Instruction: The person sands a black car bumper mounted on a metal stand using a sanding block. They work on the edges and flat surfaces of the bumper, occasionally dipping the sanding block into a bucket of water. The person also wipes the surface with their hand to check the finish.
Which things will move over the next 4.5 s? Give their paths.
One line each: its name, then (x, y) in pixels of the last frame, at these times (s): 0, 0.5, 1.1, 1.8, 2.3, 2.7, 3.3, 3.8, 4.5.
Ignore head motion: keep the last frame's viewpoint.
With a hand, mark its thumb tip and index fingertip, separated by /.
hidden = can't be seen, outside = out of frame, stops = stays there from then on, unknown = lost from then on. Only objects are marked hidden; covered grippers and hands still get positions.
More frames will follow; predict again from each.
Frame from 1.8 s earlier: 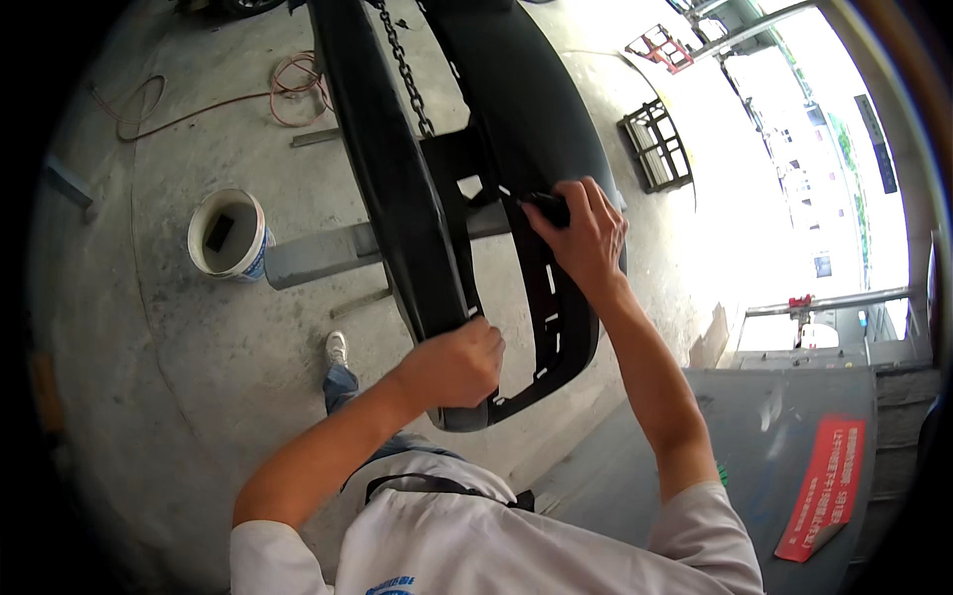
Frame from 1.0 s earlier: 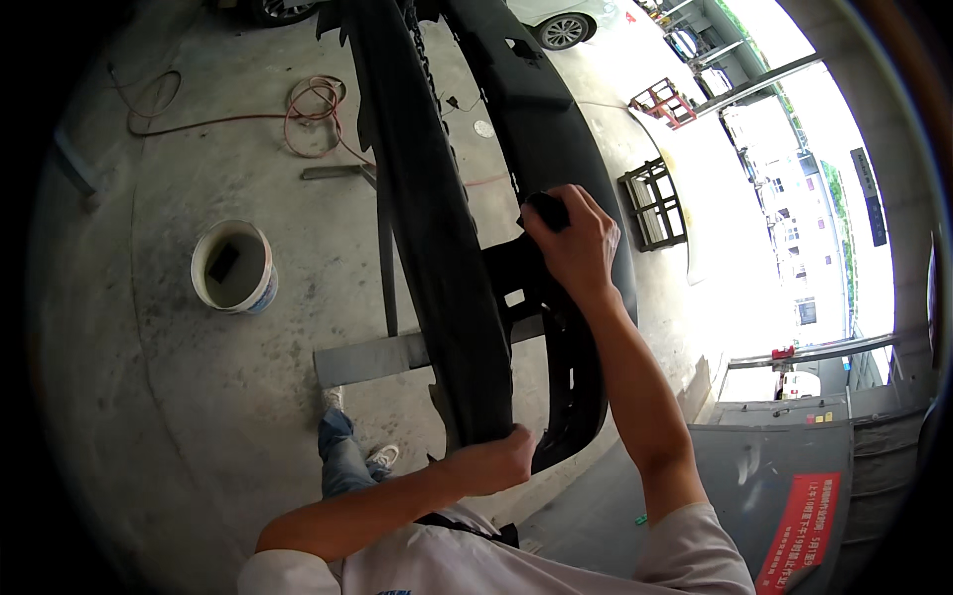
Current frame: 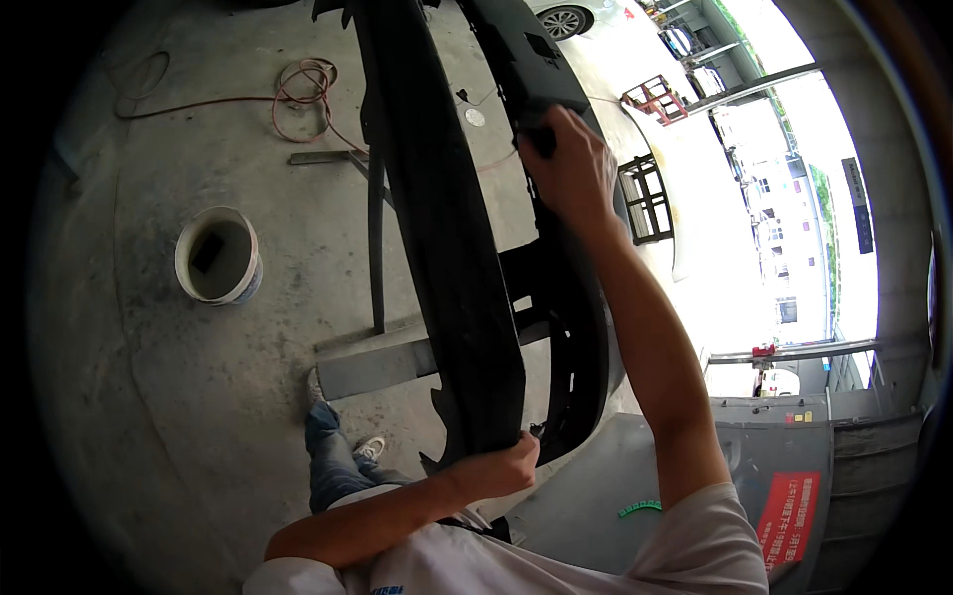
black sanding pad: (541, 140) (563, 290) (581, 264) (569, 330) (593, 392) (578, 257) (554, 207) (525, 145) (553, 440)
left hand: (511, 457)/(503, 448) (507, 453)/(498, 445) (506, 450)/(497, 446) (499, 453)/(492, 445) (497, 449)/(489, 448) (504, 453)/(486, 457) (498, 457)/(488, 452) (502, 455)/(485, 459) (493, 440)/(484, 447)
right hand: (522, 139)/(543, 130) (546, 282)/(566, 275) (555, 268)/(581, 258) (565, 331)/(580, 326) (578, 387)/(598, 383) (548, 269)/(577, 254) (527, 214)/(550, 200) (508, 164)/(532, 148) (544, 434)/(555, 443)

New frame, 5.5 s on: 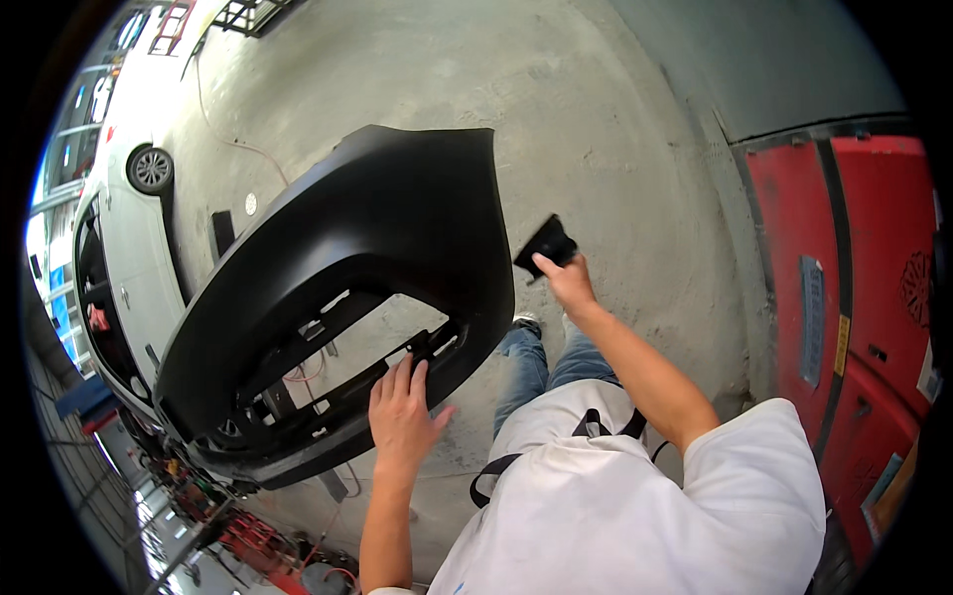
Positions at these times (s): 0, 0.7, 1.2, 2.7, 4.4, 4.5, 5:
black sanding pad: (545, 245) (429, 325) (362, 277) (478, 274) (423, 156) (419, 157) (397, 153)
left hand: (443, 404)/(419, 362) (430, 398)/(426, 351) (430, 402)/(424, 353) (383, 275)/(404, 272) (428, 328)/(417, 335) (429, 329)/(418, 336) (421, 339)/(407, 340)
right hand: (533, 259)/(537, 247) (437, 332)/(413, 288) (363, 328)/(364, 258) (443, 316)/(469, 267) (407, 151)/(405, 135) (403, 148)/(401, 135) (393, 145)/(393, 133)

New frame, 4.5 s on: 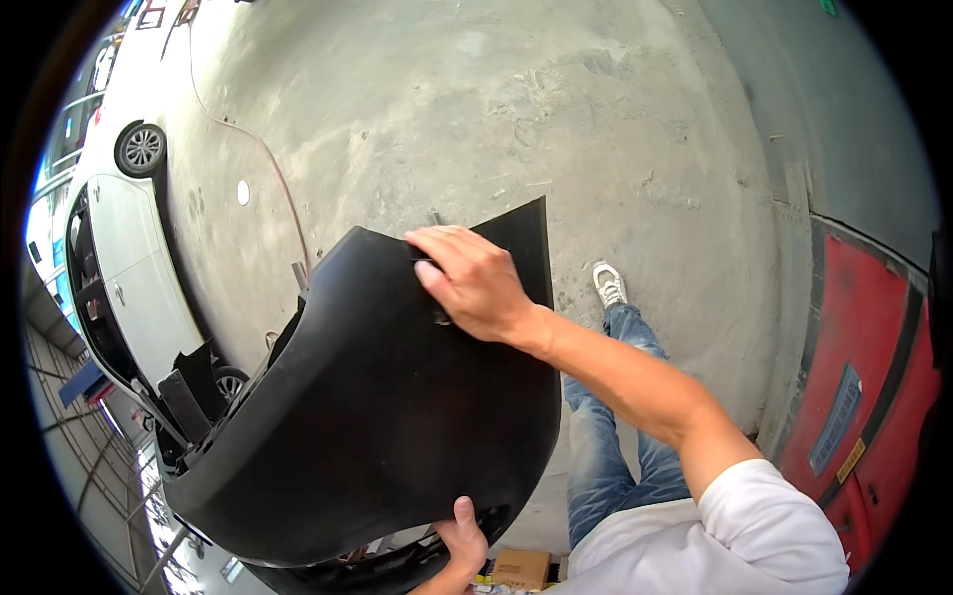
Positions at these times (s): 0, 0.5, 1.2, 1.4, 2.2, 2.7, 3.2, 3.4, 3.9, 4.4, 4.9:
black sanding pad: (433, 283) (398, 275) (512, 212) (486, 264) (587, 220) (491, 165) (433, 319) (346, 292) (375, 312) (507, 280) (533, 239)
left hand: (458, 500)/(442, 476) (449, 506)/(429, 476) (451, 512)/(450, 497) (444, 507)/(449, 502) (460, 504)/(442, 480) (459, 523)/(435, 512) (355, 342)/(308, 297) (368, 356)/(335, 336) (379, 373)/(336, 356) (378, 361)/(309, 363) (376, 368)/(315, 364)
right hand: (406, 272)/(401, 234) (389, 263)/(388, 229) (520, 209)/(513, 206) (472, 268)/(484, 234) (613, 201)/(590, 200) (490, 183)/(477, 158) (467, 344)/(413, 281) (381, 317)/(339, 254) (410, 337)/(373, 266) (531, 293)/(492, 255) (527, 244)/(529, 226)

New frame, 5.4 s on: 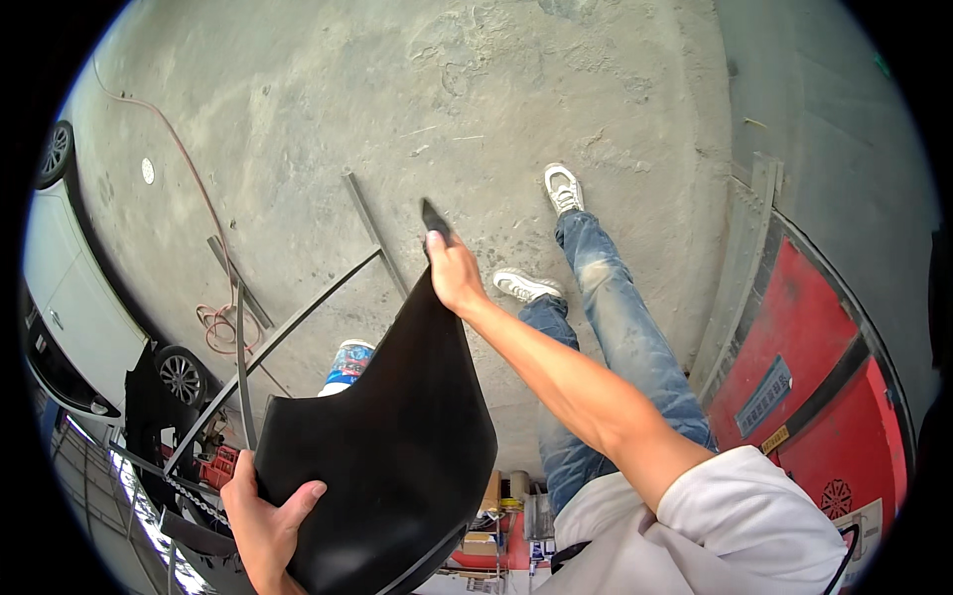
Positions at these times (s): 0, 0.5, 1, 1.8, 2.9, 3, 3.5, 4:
black sanding pad: (435, 223) (509, 322) (464, 324) (472, 210) (452, 192) (464, 236) (453, 244) (559, 341)
left hand: (326, 481)/(275, 474) (320, 476)/(251, 430) (436, 310)/(407, 303) (437, 308)/(415, 311) (426, 303)/(400, 306) (424, 299)/(399, 304) (416, 282)/(389, 316) (431, 282)/(408, 282)
right hand: (432, 232)/(437, 244) (498, 329)/(478, 325) (452, 348)/(484, 290) (480, 217)/(475, 205) (465, 210)/(451, 207) (461, 252)/(467, 222) (431, 291)/(469, 223) (576, 341)/(553, 337)

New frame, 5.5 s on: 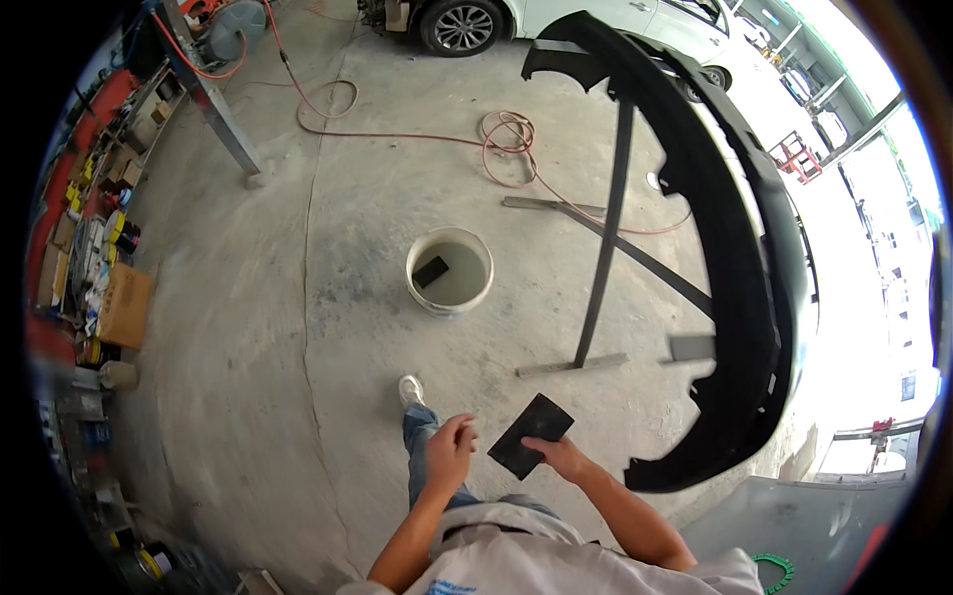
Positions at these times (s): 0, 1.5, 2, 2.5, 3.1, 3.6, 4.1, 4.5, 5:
black sanding pad: (530, 434) (462, 298) (532, 389) (589, 583) outside outside (707, 468) (765, 422) (734, 445)
left hand: (471, 424)/(475, 428) (334, 346)/(335, 356) (502, 367)/(503, 368) (586, 579)/(608, 558) (625, 592)/(634, 569) (699, 435)/(690, 431) (719, 415)/(702, 425) (713, 429)/(698, 424) (728, 422)/(711, 420)
right hand: (522, 439)/(517, 432) (467, 298)/(469, 302) (530, 403)/(533, 394) outside/(587, 583) outside/(636, 594) outside (698, 474)/(710, 461) (760, 438)/(769, 418) (734, 467)/(738, 442)

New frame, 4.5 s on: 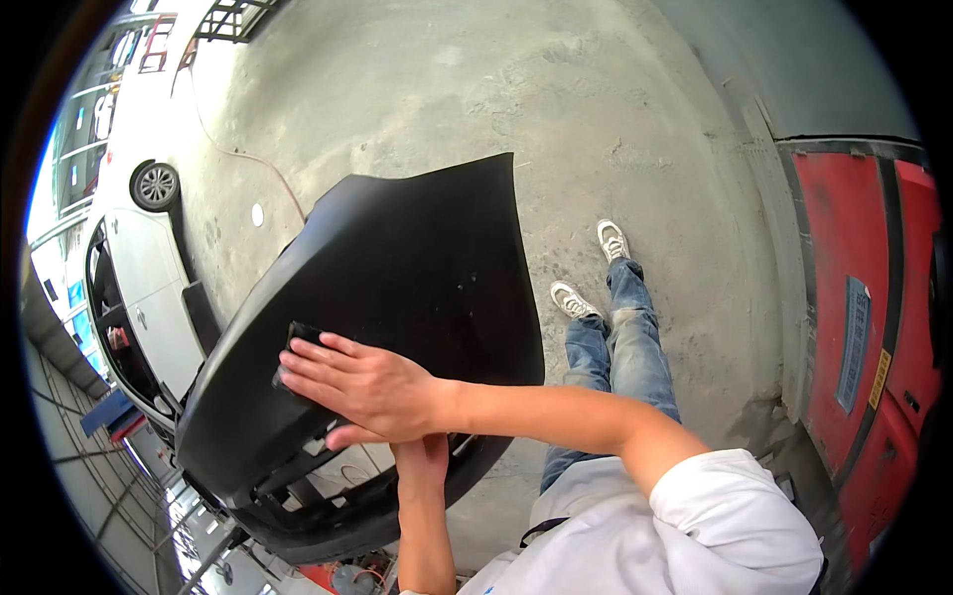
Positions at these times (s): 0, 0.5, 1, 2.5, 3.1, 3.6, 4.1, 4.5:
black sanding pad: (302, 357) (384, 355) (453, 352) (366, 263) (326, 205) (345, 202) (305, 252) (270, 284)
left hand: (386, 394)/(400, 371) (359, 415)/(379, 377) (358, 415)/(383, 382) (375, 422)/(399, 394) (379, 418)/(401, 387) (380, 421)/(405, 389) (384, 423)/(411, 393) (384, 423)/(411, 395)
right hand: (330, 450)/(291, 374) (404, 448)/(373, 370) (452, 425)/(444, 357) (377, 354)/(363, 269) (320, 261)/(316, 209) (324, 271)/(334, 206) (332, 334)/(309, 258) (283, 385)/(264, 292)

